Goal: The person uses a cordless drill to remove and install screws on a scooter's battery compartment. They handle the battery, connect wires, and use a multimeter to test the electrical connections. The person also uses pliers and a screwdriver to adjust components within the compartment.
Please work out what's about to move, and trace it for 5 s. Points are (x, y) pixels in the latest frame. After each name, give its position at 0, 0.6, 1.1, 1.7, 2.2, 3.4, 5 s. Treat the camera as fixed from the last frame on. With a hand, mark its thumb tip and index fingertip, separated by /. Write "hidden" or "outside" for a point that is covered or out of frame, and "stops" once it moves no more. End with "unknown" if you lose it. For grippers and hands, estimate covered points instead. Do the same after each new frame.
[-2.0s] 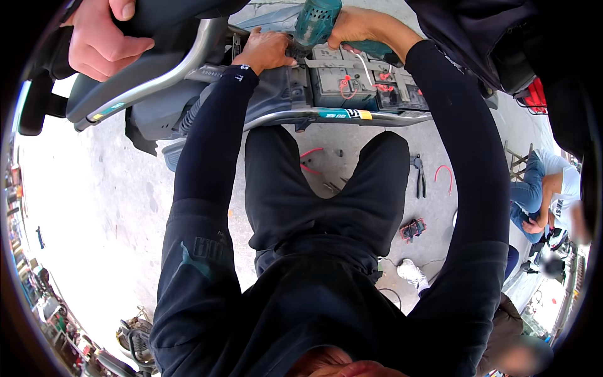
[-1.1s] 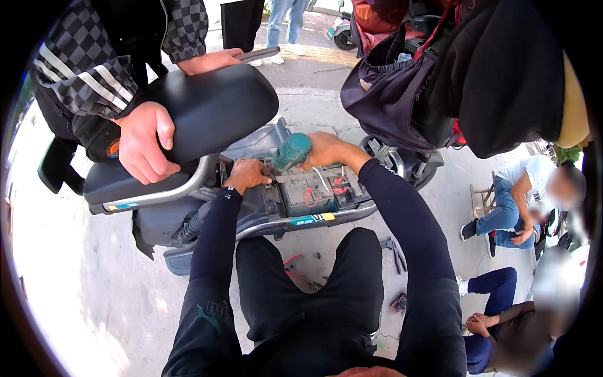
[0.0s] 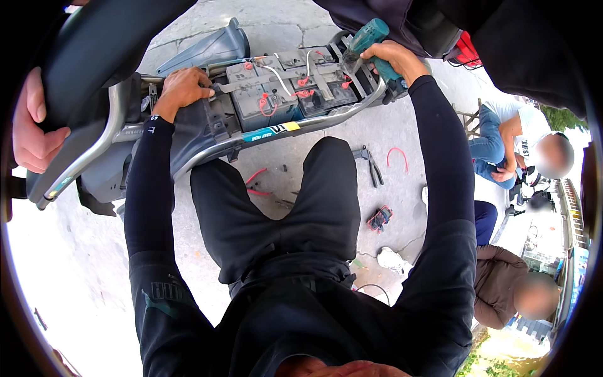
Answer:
teal cordless drill: (371, 42) (369, 44) (371, 46) (364, 43) (367, 42) (365, 38) (353, 40)
left hand: (209, 93)/(206, 85) (208, 94)/(205, 86) (207, 95)/(204, 87) (208, 95)/(204, 87) (208, 94)/(204, 86) (207, 94)/(202, 83) (326, 66)/(324, 57)

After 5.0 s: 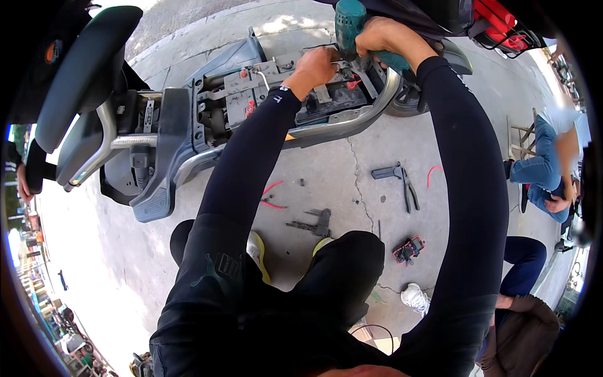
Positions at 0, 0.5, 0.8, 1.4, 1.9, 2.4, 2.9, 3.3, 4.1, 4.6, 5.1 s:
teal cordless drill: (352, 26) (364, 23) (360, 22) (352, 25) (356, 26) (380, 33) (434, 216) (396, 237) (363, 230) stops
left hand: (336, 65)/(335, 55) (349, 70)/(342, 61) (349, 71)/(342, 64) (352, 70)/(343, 60) (349, 70)/(344, 59) (347, 66)/(346, 58) (345, 64)/(348, 58) (339, 55)/(341, 48) (336, 51)/(336, 46) (336, 48)/(333, 44) (353, 95)/(355, 90)
right hand: (366, 51)/(375, 52) (369, 48)/(377, 50) (367, 47)/(374, 48) (362, 45)/(371, 43) (363, 46)/(373, 42) (374, 56)/(387, 58) (420, 222)/(424, 217) (388, 245)/(395, 237) (368, 243)/(376, 228) (366, 245)/(374, 231) (362, 248)/(374, 231)

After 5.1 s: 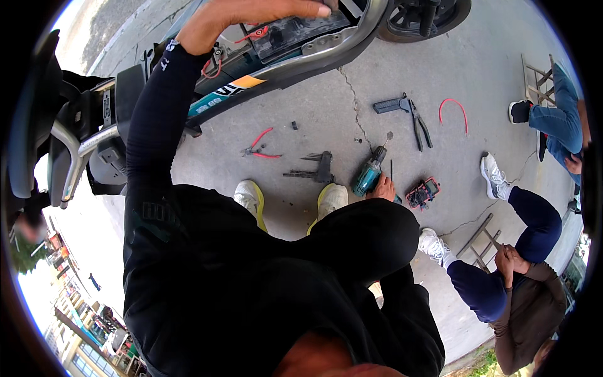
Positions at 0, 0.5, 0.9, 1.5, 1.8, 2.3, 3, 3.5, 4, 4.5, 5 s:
teal cordless drill: (368, 174) (366, 175) (364, 173) (435, 150) outside outside (435, 116) (436, 100) (427, 88) (393, 77) outside
left hand: (322, 16)/(326, 11) (338, 142)/(338, 137) (331, 148)/(333, 138) (247, 35)/(243, 25) (261, 26)/(264, 4) (253, 46)/(248, 32) (304, 88)/(302, 40) (297, 95)/(303, 44) (296, 97)/(306, 46) (303, 88)/(303, 43) (251, 38)/(259, 11)
right hand: (371, 190)/(382, 170) (368, 190)/(380, 168) (369, 189)/(380, 167) (411, 164)/(414, 154) (307, 20)/(327, 28) (309, 4)/(328, 13) (408, 130)/(409, 118) (412, 118)/(405, 116) (401, 109)/(397, 107) (355, 95)/(370, 82) (248, 14)/(277, 16)

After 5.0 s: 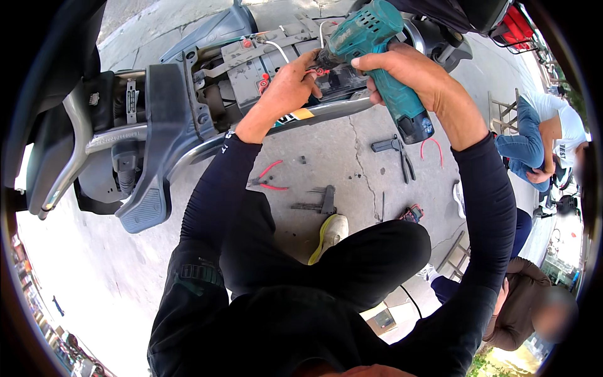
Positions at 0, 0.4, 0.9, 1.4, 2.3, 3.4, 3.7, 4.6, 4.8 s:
teal cordless drill: (366, 38) (360, 33) (339, 24) (348, 33) (335, 20) (380, 16) (423, 43) (414, 42) (407, 36)
left hand: (310, 76)/(318, 53) (307, 81)/(317, 56) outside outside (312, 78)/(304, 66) (319, 72)/(313, 65) (315, 91)/(311, 85) (304, 90)/(302, 83) (308, 85)/(305, 79)
right hand: (354, 64)/(361, 70) (350, 58)/(359, 64) (352, 55)/(359, 52) (357, 54)/(365, 51) (355, 54)/(362, 55) (376, 54)/(386, 54) (405, 66)/(410, 67) (401, 61)/(407, 67) (402, 62)/(412, 68)

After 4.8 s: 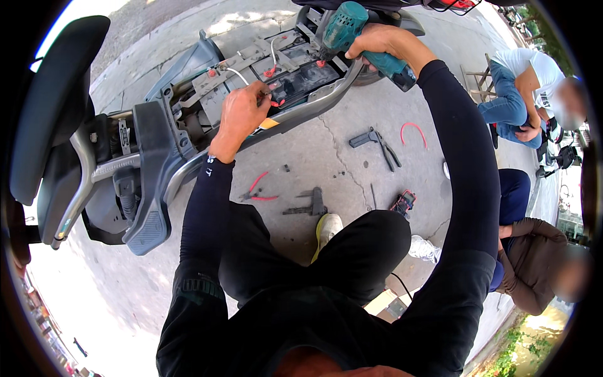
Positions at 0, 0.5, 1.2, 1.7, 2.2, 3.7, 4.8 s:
teal cordless drill: (345, 30) (332, 27) (335, 25) (332, 23) (328, 19) stops
white battery cable with red ends: (245, 81) (244, 86) (247, 81) (256, 93) stops
left hand: (269, 97)/(265, 93) (264, 106)/(260, 102) (274, 103)/(272, 97) (306, 57)/(301, 59) (316, 69)/(310, 68) outside (333, 2)/(310, 2)
right hand: (346, 55)/(357, 57) (338, 48)/(343, 48) (349, 44)/(352, 43) (342, 45)/(346, 43) (342, 44)/(346, 43) (335, 37)/(333, 31) (337, 46)/(333, 41)

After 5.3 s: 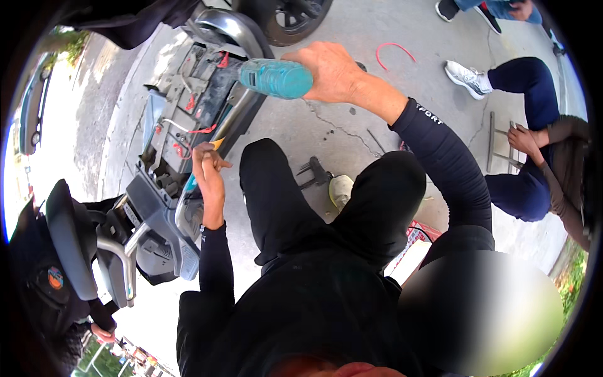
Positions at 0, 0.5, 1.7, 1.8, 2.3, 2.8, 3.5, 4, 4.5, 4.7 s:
teal cordless drill: (275, 78) (362, 146) (365, 156) stops
black-handled screwdriver: hidden hidden hidden hidden hidden hidden (428, 298) (415, 251) (337, 85) (111, 127)
left hand: (207, 150)/(214, 144) (298, 136)/(298, 146) (357, 174)/(368, 165) (344, 174)/(354, 163) (264, 137)/(266, 123) (274, 159)/(277, 143) (317, 144)/(322, 133) (315, 137)/(316, 127) (256, 74)/(254, 61) (219, 64)/(216, 53)
right hand: (297, 81)/(294, 72) (367, 150)/(369, 145) (370, 151)/(362, 152) (381, 157)/(375, 155) (399, 168)/(399, 162) (389, 160)/(389, 153) (402, 212)/(408, 206) (456, 202)/(480, 185) (337, 82)/(349, 55) (191, 20)/(210, 0)

